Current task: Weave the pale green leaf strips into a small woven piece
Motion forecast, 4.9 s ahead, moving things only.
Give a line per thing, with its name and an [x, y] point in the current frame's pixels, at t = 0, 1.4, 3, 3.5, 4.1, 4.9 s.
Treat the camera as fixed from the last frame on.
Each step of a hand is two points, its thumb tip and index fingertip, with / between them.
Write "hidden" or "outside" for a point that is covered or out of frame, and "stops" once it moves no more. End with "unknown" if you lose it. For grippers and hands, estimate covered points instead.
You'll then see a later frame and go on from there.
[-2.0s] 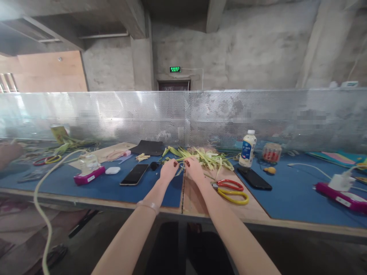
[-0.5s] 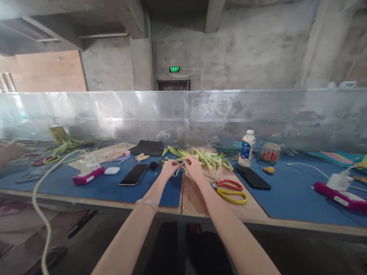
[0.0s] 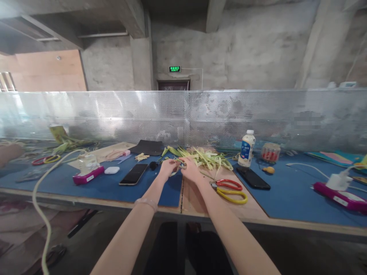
right hand: [183, 168]/[179, 159] [183, 160]/[181, 159] [189, 156]/[186, 156] [185, 159]/[184, 157] [184, 160]/[182, 157] [184, 160]/[181, 157]

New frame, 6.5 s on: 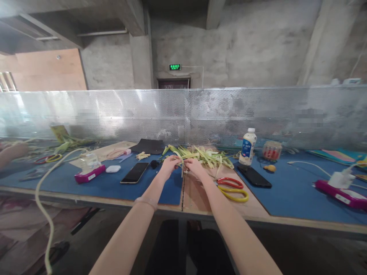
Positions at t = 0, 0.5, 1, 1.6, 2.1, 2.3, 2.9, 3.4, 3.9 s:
left hand: [182, 160]/[180, 159] [183, 160]/[180, 158] [184, 162]/[182, 161] [185, 164]/[184, 162] [183, 166]/[181, 160] [184, 166]/[182, 159] [186, 166]/[181, 152] [184, 167]/[182, 150] [187, 164]/[186, 155]
right hand: [186, 164]/[180, 164] [186, 164]/[182, 164] [191, 154]/[190, 152] [182, 159]/[181, 163] [184, 162]/[185, 165] [183, 161]/[184, 164] [183, 160]/[183, 165] [180, 160]/[181, 161] [191, 153]/[186, 153]

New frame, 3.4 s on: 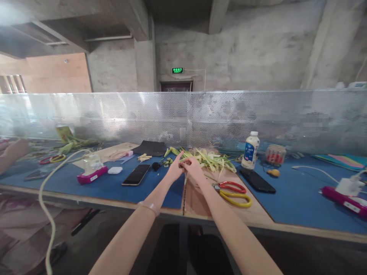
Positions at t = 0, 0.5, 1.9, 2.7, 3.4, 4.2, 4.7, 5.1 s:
left hand: [185, 170]/[184, 153] [188, 166]/[188, 157] [179, 159]/[182, 160] unknown
right hand: [182, 163]/[183, 163] [193, 156]/[188, 156] [188, 159]/[187, 154] [187, 159]/[187, 154] [191, 159]/[190, 155] [193, 158]/[195, 151] [195, 158]/[197, 149] [195, 159]/[195, 152]

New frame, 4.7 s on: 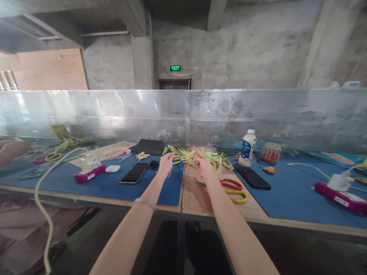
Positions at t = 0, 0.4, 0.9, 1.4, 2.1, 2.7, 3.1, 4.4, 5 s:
left hand: [174, 154]/[177, 153] [174, 153]/[177, 153] [179, 156]/[178, 155] [174, 154]/[173, 153] [169, 156]/[173, 154] [173, 156]/[175, 155] [181, 156]/[183, 157] [185, 161]/[185, 163] [186, 166]/[185, 167]
right hand: [193, 156]/[195, 147] [193, 157]/[192, 150] [188, 161]/[186, 155] [192, 164]/[188, 150] [194, 165]/[189, 152] [194, 166]/[190, 150] [193, 169]/[187, 152] [186, 162]/[182, 158] [185, 161]/[182, 159]

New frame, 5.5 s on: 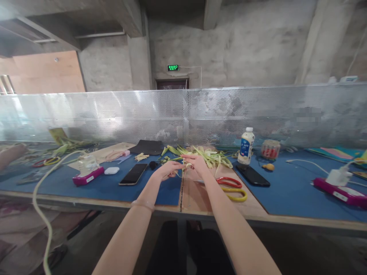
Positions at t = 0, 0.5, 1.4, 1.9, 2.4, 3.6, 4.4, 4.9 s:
pale green leaf strip weaving: [183, 163] [182, 162] [177, 161] [176, 160] [179, 158] [179, 160] [180, 159] [182, 159]
left hand: [186, 166]/[184, 168] [180, 160]/[180, 160] [175, 155]/[176, 156] [172, 152]/[173, 154] [177, 154]/[178, 154] [183, 161]/[183, 154] stops
right hand: [185, 159]/[182, 156] [188, 156]/[187, 154] [178, 167]/[177, 155] [180, 165]/[181, 152] [182, 160]/[184, 147] [184, 156]/[182, 152] [187, 156]/[186, 151] [184, 155]/[183, 150]

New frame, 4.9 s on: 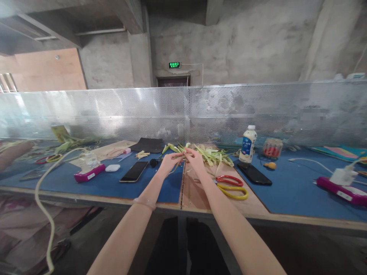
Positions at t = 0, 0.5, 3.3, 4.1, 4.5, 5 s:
left hand: [183, 158]/[184, 153] [183, 158]/[182, 153] [179, 156]/[179, 148] [177, 151]/[179, 158] [180, 152]/[182, 162] [182, 153]/[180, 162]

